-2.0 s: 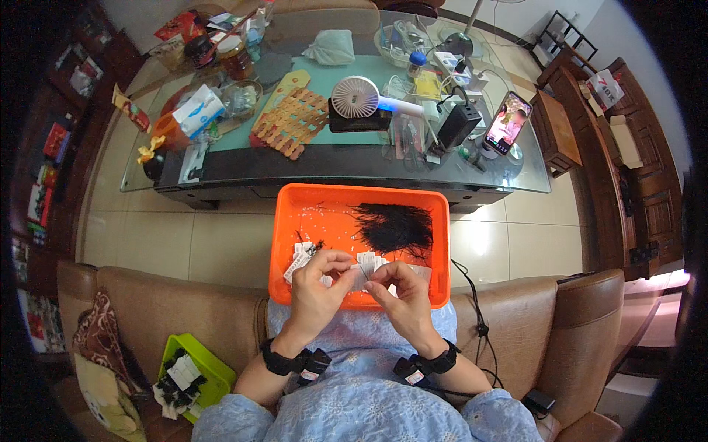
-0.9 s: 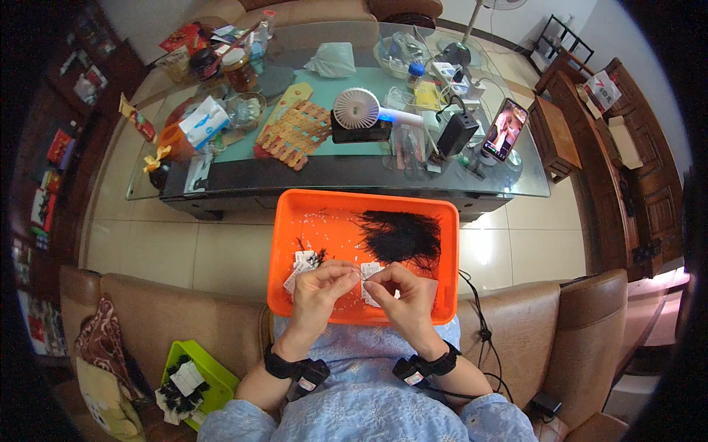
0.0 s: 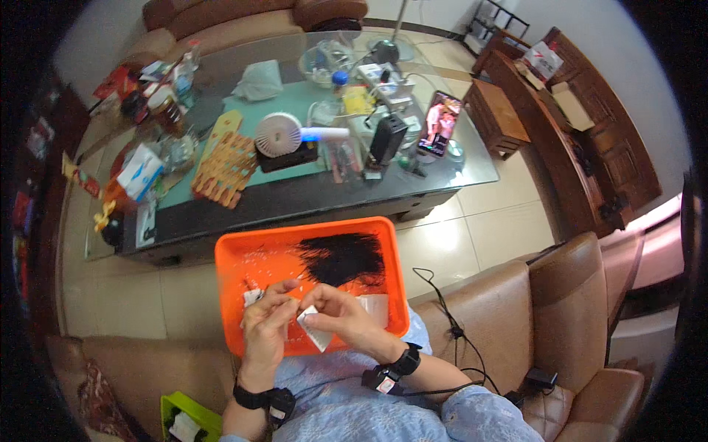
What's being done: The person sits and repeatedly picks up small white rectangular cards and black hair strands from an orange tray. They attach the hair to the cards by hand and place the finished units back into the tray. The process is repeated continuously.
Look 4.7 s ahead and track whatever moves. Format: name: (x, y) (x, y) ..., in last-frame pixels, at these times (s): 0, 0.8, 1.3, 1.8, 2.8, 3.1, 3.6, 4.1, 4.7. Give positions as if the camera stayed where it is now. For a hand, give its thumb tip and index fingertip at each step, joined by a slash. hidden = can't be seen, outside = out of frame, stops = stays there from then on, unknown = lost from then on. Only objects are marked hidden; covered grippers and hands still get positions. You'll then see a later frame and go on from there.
white printed card: (315, 329) (332, 327) (329, 333) (321, 324) hidden hidden (319, 322) (324, 318) (327, 320)
left hand: (292, 305)/(297, 302) (279, 295)/(280, 287) (289, 309)/(287, 302) (300, 317)/(298, 313) (296, 313)/(295, 315) (297, 311)/(297, 313) (299, 310)/(300, 311) (302, 312)/(304, 309) (302, 303)/(306, 303)
right hand: (305, 318)/(303, 308) (318, 307)/(316, 309) (312, 315)/(310, 315) (315, 317)/(308, 312) (315, 319)/(309, 310) (313, 317)/(309, 307) (312, 313)/(307, 300) (314, 310)/(310, 307) (316, 300)/(315, 303)

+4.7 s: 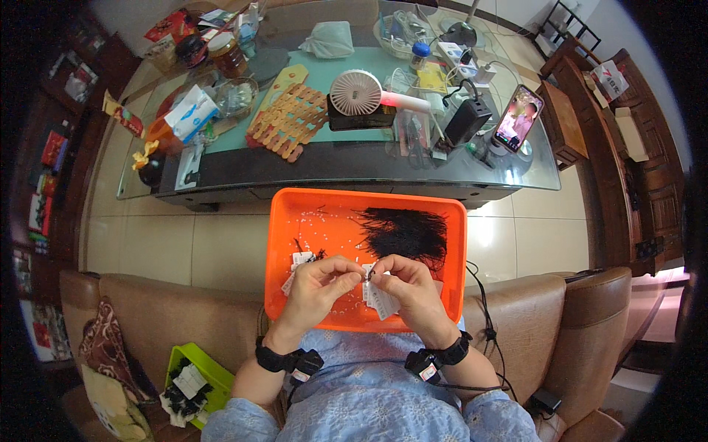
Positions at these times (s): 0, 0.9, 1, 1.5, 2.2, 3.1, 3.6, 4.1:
white printed card: (383, 299) (380, 302) (380, 300) (370, 306) (368, 307) (357, 306) stops

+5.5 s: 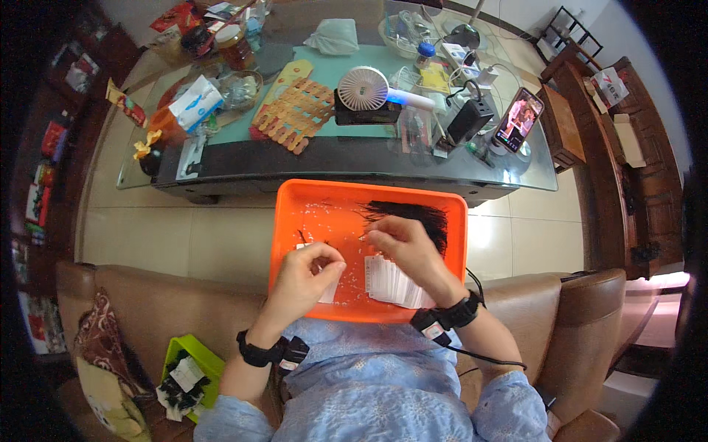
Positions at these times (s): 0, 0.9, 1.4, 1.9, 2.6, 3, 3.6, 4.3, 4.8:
white printed card: (329, 287) (373, 271) (375, 251) (374, 252) (375, 261) (375, 263) (375, 263) stops
left hand: (341, 265)/(341, 263) (366, 258)/(365, 256) (365, 248)/(361, 244) (364, 247)/(358, 245) (366, 254)/(363, 251) (367, 255)/(365, 252) (364, 257)/(361, 255) (361, 254)/(358, 253) (359, 254)/(355, 253)
right hand: (369, 236)/(368, 234) (409, 247)/(408, 243) (392, 259)/(394, 262) (392, 263)/(399, 263) (387, 278)/(386, 269) (384, 282)/(382, 272) (394, 266)/(401, 262) (397, 260)/(403, 260) (392, 265)/(399, 263)

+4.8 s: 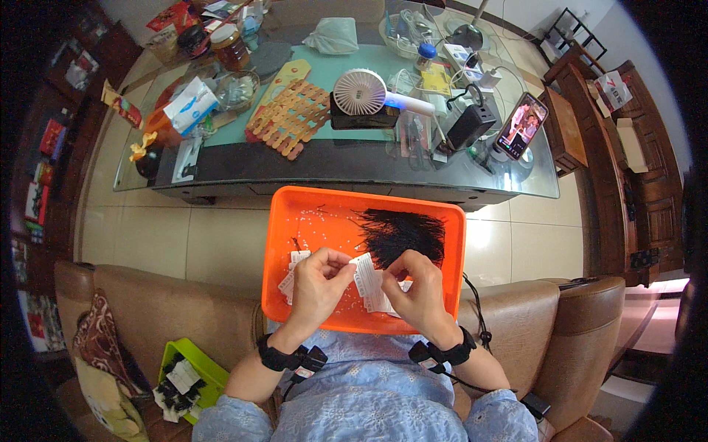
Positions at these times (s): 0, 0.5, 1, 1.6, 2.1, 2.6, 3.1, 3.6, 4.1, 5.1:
white printed card: (363, 273) (366, 276) (369, 280) (357, 284) (353, 302) (358, 287) (363, 300) (370, 314) (376, 308) (385, 306)
thin black strand: (378, 269) (372, 279) (369, 269) (378, 263) (366, 273) (371, 270) (368, 272) (358, 280) (355, 273) (362, 272)
right hand: (386, 277)/(393, 276) (380, 284)/(387, 284) (378, 279)/(384, 278) (403, 266)/(396, 257) (375, 300)/(365, 292) (373, 275)/(374, 269) (372, 279)/(377, 274) (365, 286)/(362, 278) (373, 287)/(368, 287) (376, 281)/(367, 276)

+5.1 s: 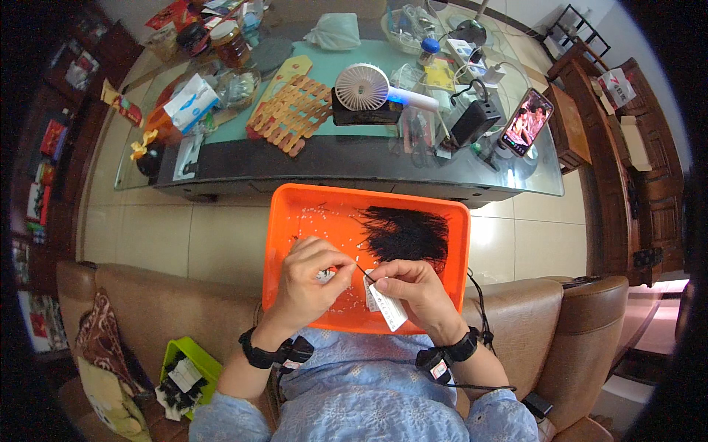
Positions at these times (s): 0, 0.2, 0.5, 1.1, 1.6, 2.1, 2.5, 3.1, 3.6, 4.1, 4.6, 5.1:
white printed card: (388, 306) (391, 295) (382, 297) (382, 297) (381, 294) (380, 288) (384, 303) (381, 290) (370, 305) (371, 297) (372, 299) (382, 294)
left hand: (349, 269)/(346, 267) (361, 273)/(359, 272) (359, 281)/(358, 280) (359, 280)/(361, 279) (361, 281)/(360, 277) (360, 275)/(358, 273) (345, 257)/(343, 256) (349, 264)/(347, 263) (340, 265)/(339, 263) (354, 272)/(352, 273) (354, 273)/(352, 272) (360, 276)/(360, 274)
right hand: (378, 281)/(369, 275) (382, 271)/(372, 263) (373, 288)/(369, 276) (371, 284)/(368, 272) (372, 281)/(372, 277) (372, 275)/(373, 271) (372, 282)/(365, 273) (375, 276)/(368, 267) (364, 282)/(356, 276) (371, 273)/(364, 268) stops

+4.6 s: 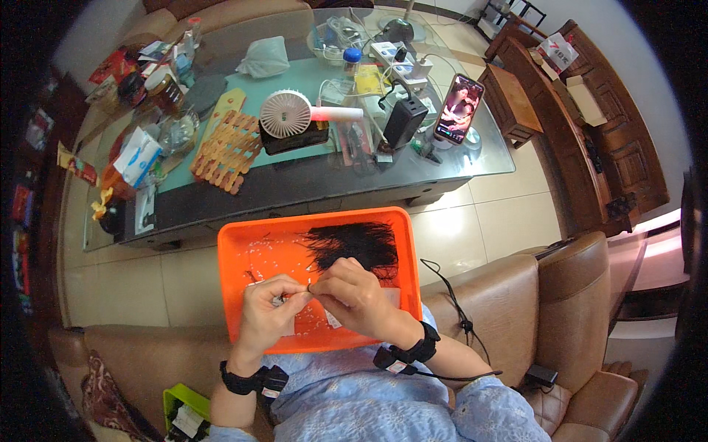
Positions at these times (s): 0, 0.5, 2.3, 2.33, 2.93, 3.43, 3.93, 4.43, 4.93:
white printed card: (334, 316) (343, 309) (329, 317) (329, 317) (320, 326) (329, 326) (329, 330) (259, 312) (259, 312)
thin black strand: (309, 288) (318, 292) (322, 295) (322, 295) (325, 294) (325, 291) (324, 293) hidden hidden
left hand: (306, 296)/(304, 295) (311, 297)/(312, 295) (316, 298)/(316, 291) (316, 298)/(318, 292) (315, 301)/(307, 280) (321, 304)/(311, 284) (323, 313)/(316, 295) (325, 306)/(314, 292) (319, 304)/(313, 291)
right hand: (320, 297)/(317, 291) (322, 297)/(320, 292) (330, 298)/(327, 292) (330, 298)/(326, 293) (335, 293)/(337, 290) (328, 298)/(328, 294) (326, 299)/(328, 301) (346, 283)/(355, 280) (355, 270)/(359, 268)

